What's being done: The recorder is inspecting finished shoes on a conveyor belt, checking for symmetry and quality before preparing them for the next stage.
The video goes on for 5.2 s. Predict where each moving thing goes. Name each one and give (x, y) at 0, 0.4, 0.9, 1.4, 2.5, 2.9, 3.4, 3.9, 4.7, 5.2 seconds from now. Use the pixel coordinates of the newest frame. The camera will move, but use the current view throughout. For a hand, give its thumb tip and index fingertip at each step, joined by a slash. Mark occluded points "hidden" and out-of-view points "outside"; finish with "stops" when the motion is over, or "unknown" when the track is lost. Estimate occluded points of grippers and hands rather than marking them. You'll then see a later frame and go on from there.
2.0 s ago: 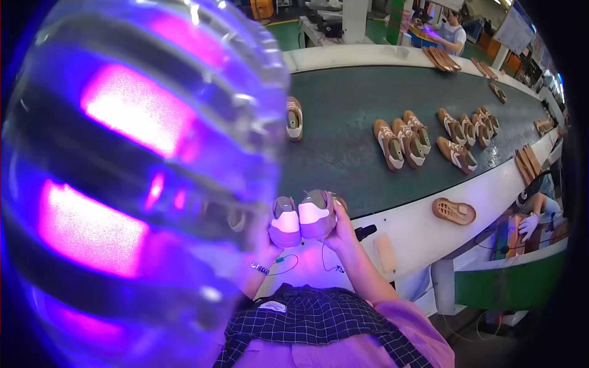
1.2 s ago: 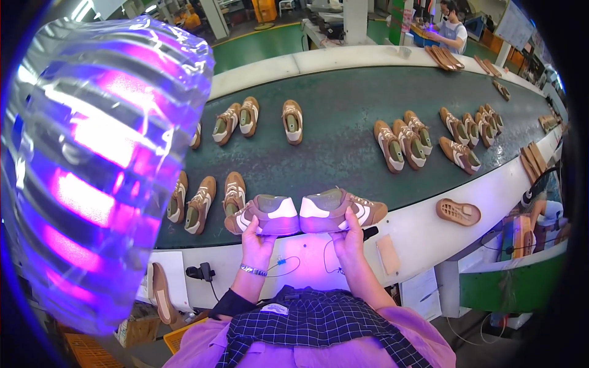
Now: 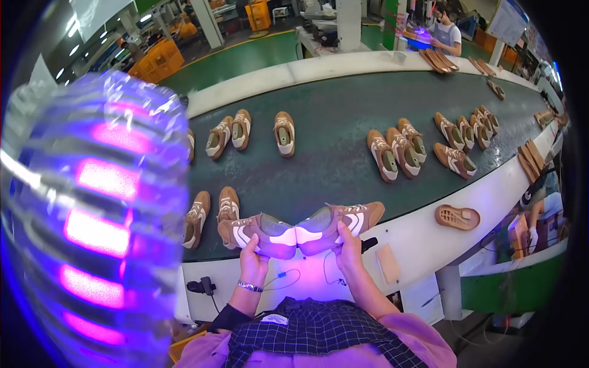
tan and white sneaker: (259, 236) (256, 201) (265, 202) (267, 196) stops
tan and white sneaker: (338, 227) (330, 193) (327, 134) stops
black wired camera with strap: (368, 243) (368, 243) (368, 243) (368, 243) (361, 250) (362, 247) (368, 255) (370, 281) (367, 289) (366, 276)
left hand: (254, 234)/(256, 227) (240, 204)/(251, 201) (271, 223)/(256, 212) (291, 218)/(280, 202) (352, 259)/(347, 242) (353, 258)/(355, 249) (356, 265)/(357, 251) (358, 288)/(359, 263) (358, 294)/(356, 272) (358, 288)/(358, 271)
right hand: (342, 224)/(341, 220) (342, 186)/(326, 186) (336, 131)/(328, 130) (385, 217)/(384, 215) (375, 243)/(373, 242) (375, 238)/(374, 236) (383, 237)/(379, 237) (388, 264)/(388, 257) (375, 284)/(375, 274) (376, 279)/(375, 271)

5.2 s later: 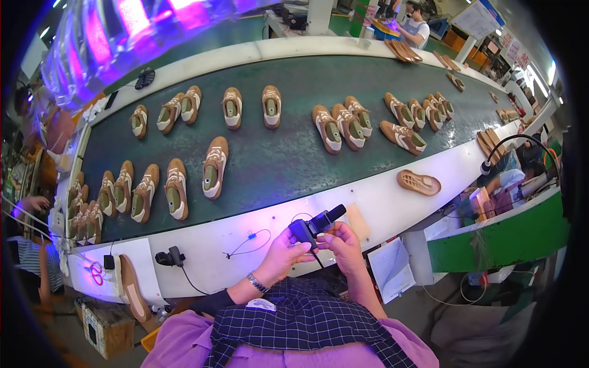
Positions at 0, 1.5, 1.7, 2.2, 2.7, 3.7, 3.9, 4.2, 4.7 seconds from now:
black wired camera with strap: (314, 225) (317, 223) (320, 222) (321, 232) (324, 229) (362, 253) (359, 251) (360, 251) (354, 231)
left hand: (309, 245)/(307, 228) (299, 239)/(312, 230) (299, 238)/(316, 229) (302, 246)/(323, 235) (305, 242)/(322, 229) (335, 262)/(344, 239) (334, 264)/(339, 238) (339, 260)/(343, 236) (342, 248)/(340, 227)
right hand: (327, 235)/(326, 229) (441, 336)/(442, 314) (434, 248)/(427, 221) (335, 238)/(325, 228) (335, 235)/(330, 227) (365, 247)/(357, 237) (370, 245)/(360, 240) (368, 238)/(360, 239) (356, 222)/(352, 225)

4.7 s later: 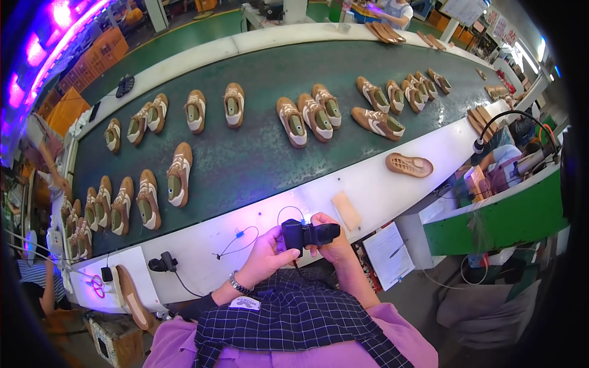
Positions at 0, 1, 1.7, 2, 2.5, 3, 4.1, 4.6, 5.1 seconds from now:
black wired camera with strap: (307, 234) (308, 230) (311, 225) (300, 223) (298, 219) (315, 217) stops
left hand: (297, 253)/(296, 229) (304, 245)/(299, 232) (306, 240)/(305, 225) (290, 224)/(302, 213) (288, 214)/(303, 209) (310, 220)/(306, 213) (316, 215)/(317, 211) (314, 217)/(315, 215) (311, 217)/(316, 218)
right hand: (316, 223)/(313, 225) (304, 223)/(311, 220) (316, 216)/(317, 219) (318, 208)/(319, 209) (329, 208)/(331, 204) (327, 218)/(322, 197) (325, 192)/(313, 177) (324, 184)/(313, 170) (326, 167)/(308, 174)

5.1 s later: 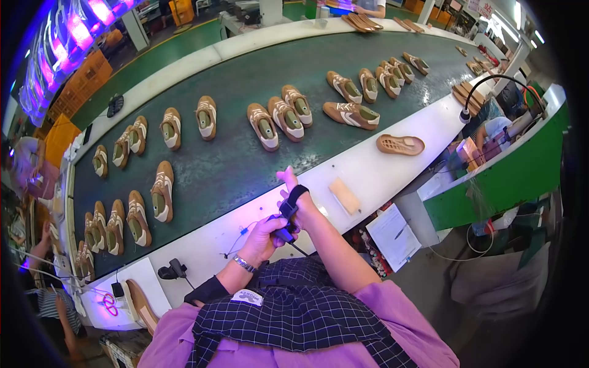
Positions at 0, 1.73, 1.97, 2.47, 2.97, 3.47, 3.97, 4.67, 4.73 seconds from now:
black wired camera with strap: (289, 213) (325, 265) (325, 261) (325, 254) (330, 266) (333, 284) (326, 288) (333, 285) (332, 284)
left hand: (283, 218)/(289, 219) (312, 249)/(324, 243) (317, 245)/(327, 238) (316, 241)/(325, 237) (323, 250)/(328, 236) (321, 242)/(326, 235) (313, 243)/(318, 241) (310, 254)/(313, 256) (312, 255)/(315, 258)
right hand: (292, 167)/(280, 175) (273, 168)/(262, 167) (268, 164)/(259, 166) (272, 161)/(265, 164) (279, 177)/(273, 177) (271, 226)/(262, 228) (267, 236)/(259, 239) (282, 230)/(273, 234) (282, 230)/(275, 234)

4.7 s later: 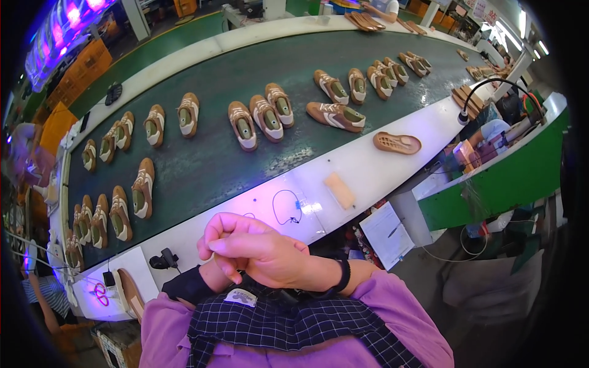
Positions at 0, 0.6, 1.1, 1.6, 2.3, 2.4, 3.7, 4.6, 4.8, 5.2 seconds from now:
black wired camera with strap: (294, 295) (292, 286) (299, 279) (304, 275) (320, 254) (317, 254) (315, 207) (320, 210) (321, 210) (324, 216)
left hand: (273, 264)/(279, 266) (307, 246)/(313, 254) (317, 249)/(322, 248) (307, 252)/(313, 247) (315, 234)/(322, 224) (314, 232)/(321, 221) (304, 205)/(307, 202) (312, 213)/(314, 208) (315, 217)/(318, 212) (315, 217)/(321, 213)
right hand: (217, 242)/(212, 246) (221, 230)/(218, 229) (233, 211)/(230, 212) (239, 208)/(236, 208) (325, 145)/(311, 145) (323, 147)/(309, 147) (276, 162)/(279, 160) (265, 168)/(265, 171) (267, 167)/(266, 170) (270, 167)/(267, 171)

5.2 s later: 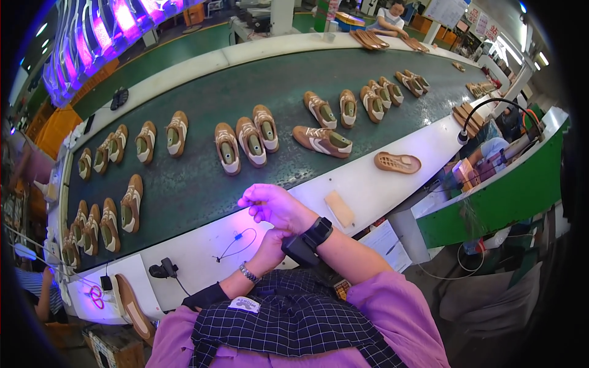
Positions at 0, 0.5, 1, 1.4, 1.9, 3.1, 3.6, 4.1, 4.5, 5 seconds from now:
black wired camera with strap: (306, 244) (307, 255) (302, 256) (297, 253) (267, 272) (246, 296) (254, 298) (254, 303) (260, 297) (264, 298)
black wired camera with strap: (164, 270) (164, 270) (164, 270) (164, 270) (167, 269) (145, 267) (146, 270) (143, 273) (151, 274) (153, 275)
left hand: (297, 244)/(303, 240) (299, 243)/(299, 228) (296, 243)/(298, 226) (260, 252)/(267, 240) (170, 275)/(163, 264) (160, 268)/(157, 266) (165, 273)/(165, 265) (152, 257)/(149, 245) (157, 261)/(155, 244) (157, 251)/(160, 238)
right hand: (249, 192)/(246, 197) (240, 207)/(239, 212) (231, 211)/(230, 215) (244, 204)/(242, 207) (211, 241)/(212, 243) (181, 273)/(182, 278) (185, 276)/(188, 280) (181, 286)/(184, 289) (189, 288)/(194, 291) (192, 291)/(198, 295)

